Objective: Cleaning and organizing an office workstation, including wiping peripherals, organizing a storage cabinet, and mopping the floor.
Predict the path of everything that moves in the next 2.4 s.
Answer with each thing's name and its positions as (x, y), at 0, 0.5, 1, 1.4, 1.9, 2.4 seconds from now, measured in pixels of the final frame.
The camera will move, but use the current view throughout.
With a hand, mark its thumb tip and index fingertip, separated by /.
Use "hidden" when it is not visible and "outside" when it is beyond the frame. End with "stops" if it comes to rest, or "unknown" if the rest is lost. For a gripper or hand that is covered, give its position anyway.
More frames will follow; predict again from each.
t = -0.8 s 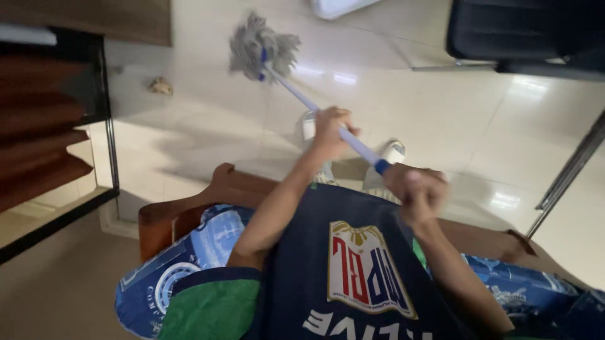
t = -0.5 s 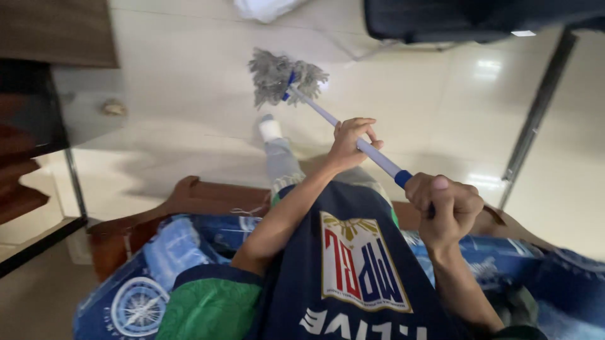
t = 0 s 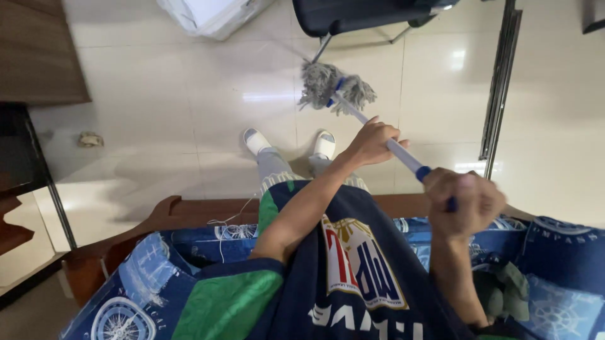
grey string mop with white and blue handle: (364, 119) (311, 129) (166, 81) (43, 41) outside (47, 103)
left hand: (408, 143)/(390, 148) (360, 142)/(357, 146) (231, 111)/(217, 88) (142, 68)/(126, 60) (83, 71)/(67, 64) (125, 127)/(98, 115)
right hand: (465, 178)/(448, 196) (451, 173)/(447, 196) (242, 129)/(240, 118) (119, 109)/(125, 92) (22, 101)/(25, 99) (123, 165)/(103, 151)

